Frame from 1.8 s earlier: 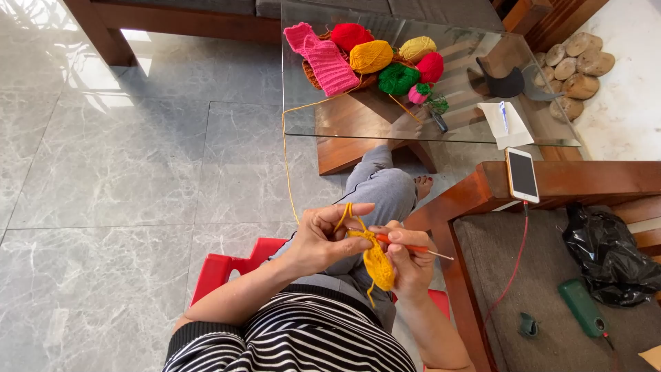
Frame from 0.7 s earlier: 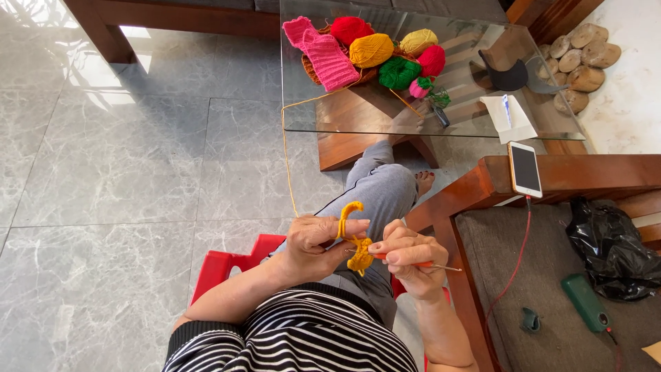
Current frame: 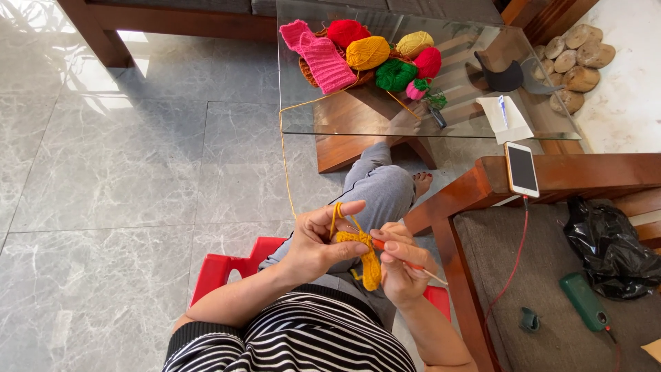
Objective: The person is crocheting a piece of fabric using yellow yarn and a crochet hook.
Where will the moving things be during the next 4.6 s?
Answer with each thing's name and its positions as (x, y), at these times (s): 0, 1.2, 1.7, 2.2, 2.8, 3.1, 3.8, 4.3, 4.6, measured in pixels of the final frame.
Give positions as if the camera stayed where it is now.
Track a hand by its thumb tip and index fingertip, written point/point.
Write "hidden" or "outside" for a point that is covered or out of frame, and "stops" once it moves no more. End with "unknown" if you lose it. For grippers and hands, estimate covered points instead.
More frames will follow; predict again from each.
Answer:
orange-handled crochet hook: (403, 258) (400, 264) (410, 255) (385, 278) (406, 252) (414, 245) (404, 260) (404, 260) (398, 256)
yellow crocheted fabric strip: (368, 260) (363, 257) (370, 252) (349, 248) (353, 243) (359, 250) (356, 243) (359, 239) (356, 237)
left hand: (366, 250)/(362, 203) (359, 241)/(360, 193) (356, 229)/(351, 184) (343, 227)/(350, 198) (347, 221)/(349, 182) (356, 228)/(354, 197) (350, 221)/(353, 202) (347, 222)/(355, 213) (343, 220)/(351, 213)
right hand: (387, 257)/(386, 249) (382, 255)/(379, 253) (399, 255)/(399, 246) (370, 268)/(370, 258) (389, 247)/(383, 253) (398, 246)/(403, 245) (391, 259)/(389, 262) (385, 258)/(382, 256) (382, 254)/(379, 257)

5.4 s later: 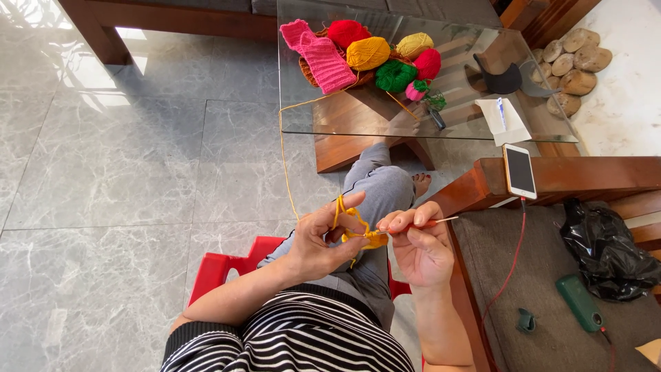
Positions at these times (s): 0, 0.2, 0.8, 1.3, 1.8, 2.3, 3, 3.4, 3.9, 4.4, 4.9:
orange-handled crochet hook: (411, 226) (418, 230) (421, 245) (382, 268) (418, 238) (409, 229) (392, 238) (393, 234) (405, 227) stops
yellow crocheted fabric strip: (369, 238) (368, 237) (363, 240) (358, 230) (367, 246) (356, 263) (372, 256) (370, 257) (380, 252) (379, 254) (378, 258)
left hand: (368, 242)/(360, 194) (364, 236)/(355, 192) (357, 227)/(369, 208) (353, 220)/(355, 202) (357, 226)/(361, 188) (362, 241)/(375, 211) (366, 246)/(362, 207) (371, 241)/(366, 229) (341, 210)/(297, 150) (331, 218)/(341, 164) (345, 261)/(360, 180)
right hand: (412, 233)/(421, 226) (412, 234)/(425, 232) (407, 247)/(419, 250) (372, 257)/(374, 262) (412, 240)/(421, 234) (409, 228)/(412, 220) (390, 243)/(403, 239) (395, 237)/(392, 225) (405, 224)/(394, 226) (409, 226)/(396, 228) (409, 230)/(395, 231)

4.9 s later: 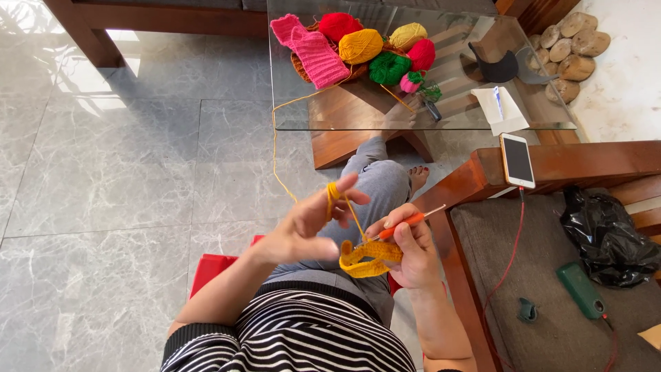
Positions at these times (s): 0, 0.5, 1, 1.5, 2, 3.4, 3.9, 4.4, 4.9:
orange-handled crochet hook: (402, 225) (392, 266) (382, 250) (405, 230) (415, 234) (417, 248) (399, 238) (380, 257) (396, 257)
yellow crocheted fabric strip: (374, 254) (371, 236) (366, 224) (374, 247) (375, 246) (374, 253) (366, 244) (349, 235) (360, 255)
left hand: (339, 258)/(352, 177) (362, 234)/(337, 166) (364, 234)/(350, 172) (360, 240)/(361, 184) (355, 235)/(355, 183) (349, 235)/(355, 203) (360, 237)/(359, 193) (359, 234)/(354, 198) (355, 238)/(353, 185)
right hand: (403, 226)/(390, 227) (376, 259)/(376, 249) (366, 242)/(365, 236) (413, 230)/(399, 227) (410, 234)/(403, 230) (409, 249)/(405, 242) (391, 240)/(387, 235) (360, 247)/(360, 241) (385, 253)/(384, 246)

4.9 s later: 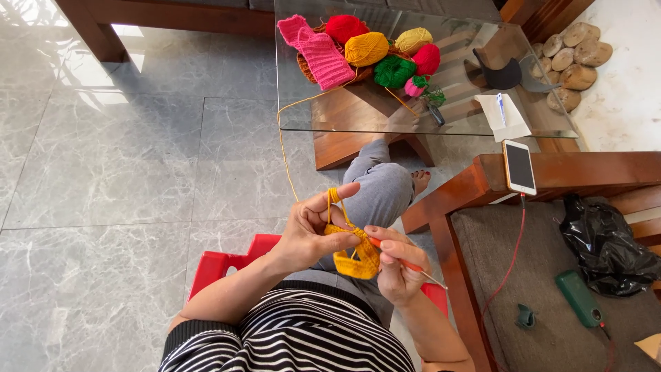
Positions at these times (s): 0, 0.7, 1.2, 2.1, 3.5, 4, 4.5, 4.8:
orange-handled crochet hook: (399, 258) (414, 249) (388, 224) (398, 232) (397, 263) (410, 271) (416, 276) (414, 275)
yellow crocheted fabric strip: (362, 256) (354, 279) (362, 247) (377, 262) (365, 246) (366, 264) (374, 264) (365, 269)
left hand: (358, 239)/(358, 186) (355, 257)/(371, 232) (357, 224)/(360, 200) (351, 242)/(355, 181) (356, 244)/(343, 169) (349, 250)/(365, 194) (356, 248)/(363, 185) (346, 249)/(369, 208)
right hand: (387, 254)/(387, 247) (412, 252)/(401, 247) (386, 222)/(377, 221) (396, 232)/(386, 235) (384, 258)/(386, 252) (398, 268)/(398, 262) (403, 272)/(404, 266) (404, 272)/(402, 267)

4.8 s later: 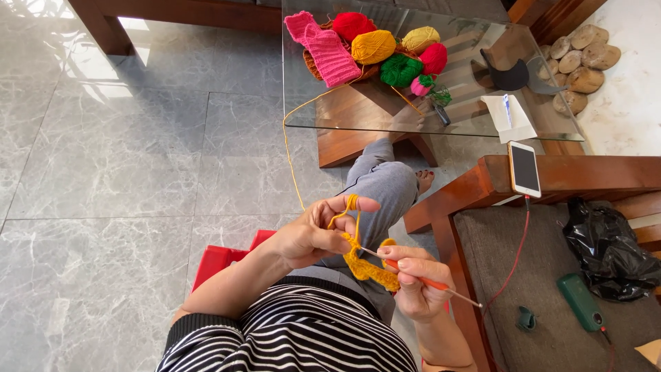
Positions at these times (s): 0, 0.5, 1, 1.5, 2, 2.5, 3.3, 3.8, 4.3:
orange-handled crochet hook: (417, 276) (400, 245) (415, 241) (380, 260) (407, 241) (410, 235) (415, 236) (415, 249) (399, 273)
yellow crocheted fabric strip: (368, 269) (373, 250) (378, 250) (377, 226) (375, 254) (378, 255) (378, 259) (378, 256) (373, 243)
left hand: (349, 248)/(374, 207) (365, 237)/(361, 199) (373, 248)/(370, 200) (364, 238)/(369, 190) (361, 257)/(374, 203) (357, 256)/(372, 207) (359, 257)/(376, 201) (358, 253)/(373, 209) (356, 234)/(367, 209)
right hand: (407, 273)/(406, 268) (390, 246)/(382, 239) (412, 238)/(408, 235) (375, 242)/(371, 247) (401, 244)/(402, 237) (406, 236)/(406, 232) (410, 236)/(408, 233) (406, 248)/(408, 247) (383, 266)/(390, 260)

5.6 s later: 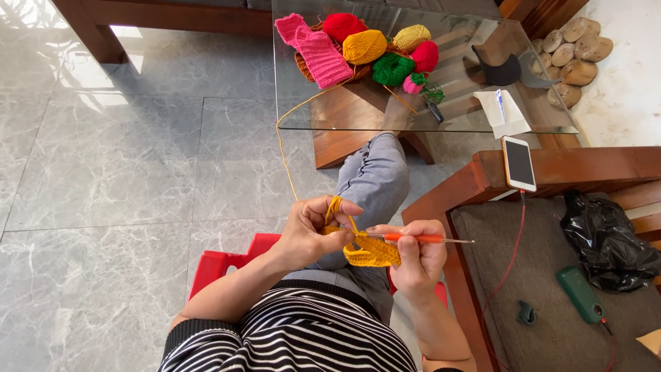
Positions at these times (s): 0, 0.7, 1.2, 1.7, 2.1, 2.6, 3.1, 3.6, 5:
orange-handled crochet hook: (415, 238) (393, 270) (382, 261) (400, 254) (415, 244) (402, 244) (395, 234) (409, 241) (400, 251)
yellow crocheted fabric strip: (373, 251) (366, 236) (371, 219) (366, 239) (372, 245) (372, 241) (373, 243) (373, 236) (364, 250)
left hand: (356, 237)/(359, 209) (355, 234)/(359, 211) (362, 231)/(349, 178) (356, 230)/(343, 178) (355, 234)/(354, 189) (367, 244)/(356, 182) (363, 235)/(346, 184) (352, 215)/(345, 184) (359, 257)/(360, 183)
right hand: (410, 236)/(409, 235) (378, 266)/(387, 260) (362, 256)/(361, 252) (385, 252)/(387, 244) (410, 244)/(409, 239) (391, 243)/(389, 236) (386, 233)/(385, 228) (401, 238)/(400, 230) (390, 247)/(391, 250)

